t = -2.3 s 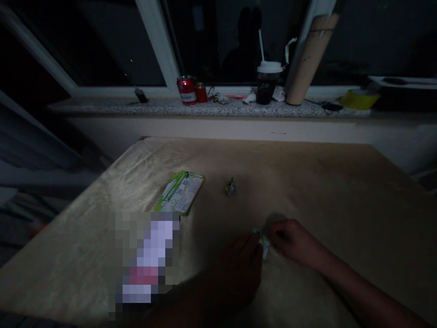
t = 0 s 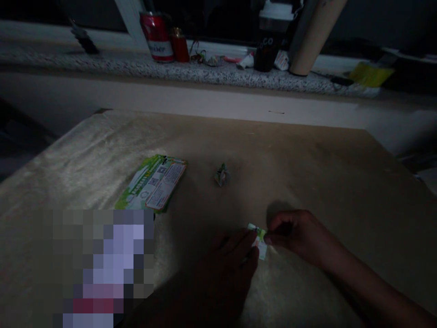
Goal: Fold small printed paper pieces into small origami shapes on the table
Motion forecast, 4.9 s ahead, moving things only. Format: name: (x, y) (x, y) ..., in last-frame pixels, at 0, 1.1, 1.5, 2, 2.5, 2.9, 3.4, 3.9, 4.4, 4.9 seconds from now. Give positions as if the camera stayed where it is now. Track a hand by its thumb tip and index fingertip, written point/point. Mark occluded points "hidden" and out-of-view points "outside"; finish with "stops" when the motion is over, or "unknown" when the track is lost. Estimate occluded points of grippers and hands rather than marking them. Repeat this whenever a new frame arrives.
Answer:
small green and white printed paper: (259, 240) (257, 241) (258, 241) (259, 240) (259, 247) (248, 235) (254, 235) (254, 237) (263, 249) (263, 257)
left hand: (251, 265)/(260, 253) (249, 260)/(258, 255) (254, 262)/(256, 254) (257, 267)/(258, 256) (257, 264)/(256, 264) (255, 270)/(258, 253) (262, 277)/(264, 251) (263, 278)/(265, 254) (269, 288)/(267, 276) (265, 287)/(264, 275)
right hand: (265, 239)/(273, 240) (266, 236)/(261, 221) (266, 232)/(263, 228) (260, 227)/(261, 229) (259, 226)/(258, 227) (265, 232)/(263, 234) (267, 229)/(267, 232) (255, 220)/(258, 224) (256, 219)/(258, 222) (251, 233)/(258, 229)

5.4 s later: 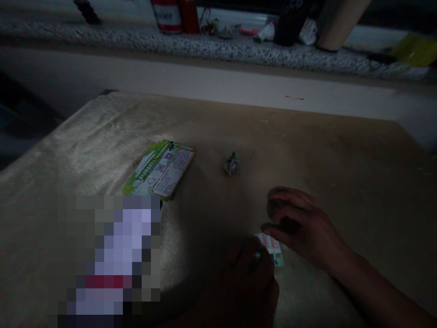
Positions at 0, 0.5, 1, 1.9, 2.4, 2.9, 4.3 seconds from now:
small green and white printed paper: (271, 249) (273, 247) (269, 231) (271, 237) stops
left hand: (275, 285)/(270, 272) (268, 271)/(275, 261) (278, 260)/(278, 250) (261, 239)/(257, 244) (257, 230)/(256, 231) (257, 229)/(254, 232) (260, 236)/(268, 219)
right hand: (266, 227)/(277, 224) (288, 230)/(287, 227) (282, 250)/(274, 244) (286, 241)/(282, 238) (282, 229)/(283, 233) (281, 225)/(284, 233) (278, 227)/(283, 232)

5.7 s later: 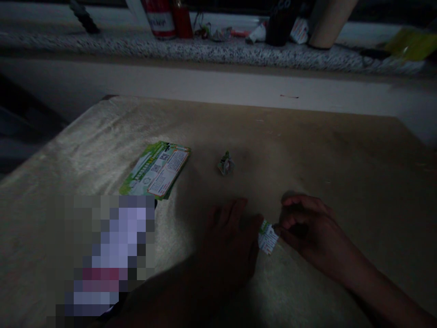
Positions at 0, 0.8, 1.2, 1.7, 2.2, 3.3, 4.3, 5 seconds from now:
small green and white printed paper: (267, 237) (267, 236) (266, 236) (264, 236) (265, 238) (259, 235) (270, 242) (276, 231)
left hand: (255, 236)/(262, 217) (254, 232)/(261, 216) (252, 232)/(251, 232) (255, 229)/(249, 232) (261, 225)/(252, 224) (246, 227)/(246, 228) (255, 227)/(254, 228) (262, 237)/(268, 230)
right hand: (280, 226)/(284, 232) (265, 230)/(263, 226) (266, 232)/(260, 221) (271, 229)/(258, 220) (273, 229)/(257, 218) (272, 228)/(257, 220) (273, 222)/(275, 227) (282, 227)/(281, 226)

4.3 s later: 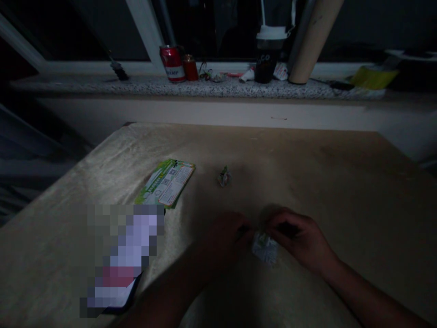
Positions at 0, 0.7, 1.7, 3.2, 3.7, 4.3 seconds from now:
small green and white printed paper: (264, 247) (268, 235) (275, 241) (276, 244) (275, 245) (272, 239)
left hand: (251, 233)/(251, 234) (256, 241)/(262, 236) (265, 243)/(265, 236) (270, 242)/(270, 252) (269, 242)/(269, 253) (268, 239)/(266, 250)
right hand: (267, 228)/(268, 232) (272, 230)/(271, 230) (276, 229)/(282, 240) (275, 229)/(280, 239) (272, 230)/(278, 238) (273, 229)/(274, 224)

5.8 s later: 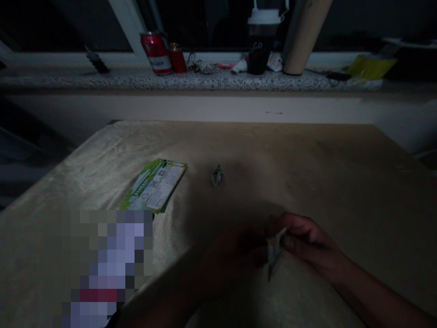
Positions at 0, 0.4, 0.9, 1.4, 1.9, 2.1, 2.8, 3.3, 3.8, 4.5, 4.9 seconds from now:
small green and white printed paper: (274, 250) (273, 253) (270, 241) (267, 230) (268, 225) (268, 227) (266, 231) (265, 233) (264, 233) (270, 236) (268, 235)
left hand: (270, 249)/(267, 252) (261, 257)/(265, 252) (256, 249)/(261, 243) (255, 242)/(257, 239) (255, 234)/(256, 236) (256, 234)/(256, 239) (263, 231)/(258, 223) (260, 228)/(264, 230) (258, 229)/(262, 232) (259, 232)/(264, 235) (256, 229)/(262, 234)
right hand: (282, 244)/(274, 239) (279, 238)/(278, 233) (282, 249)/(278, 242) (282, 242)/(281, 241) (282, 233)/(284, 240) (280, 231)/(282, 242) (273, 233)/(279, 245) (271, 234)/(277, 245) (271, 234)/(275, 235) (263, 244)/(268, 254) (262, 243)/(268, 257)

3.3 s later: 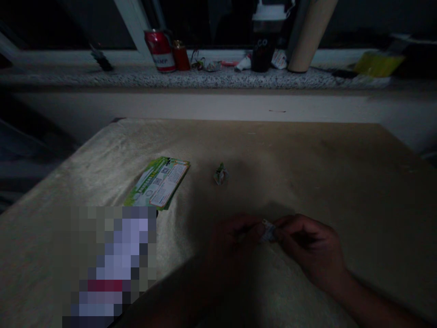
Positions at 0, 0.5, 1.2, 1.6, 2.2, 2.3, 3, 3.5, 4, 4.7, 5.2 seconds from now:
small green and white printed paper: (268, 231) (267, 231) (273, 234) (271, 233) (270, 232) (269, 231) (267, 229) (267, 228) (260, 223) (280, 254) (284, 264)
left hand: (263, 226)/(267, 228) (261, 227)/(265, 230) (262, 230)/(267, 233) (259, 227)/(264, 232) (261, 227)/(264, 231) (261, 226)/(265, 232) (258, 223)/(261, 226) (258, 223)/(262, 226) (252, 219)/(254, 223) (275, 251)/(274, 265) (283, 258)/(274, 275)
right hand: (274, 232)/(280, 243) (275, 232)/(279, 233) (266, 242)/(271, 252) (266, 241)/(271, 255) (272, 239)/(277, 258) (272, 238)/(276, 258) (273, 235)/(275, 250) (276, 234)/(277, 248) (276, 235)/(273, 244) (279, 233)/(284, 251) (283, 237)/(289, 263)

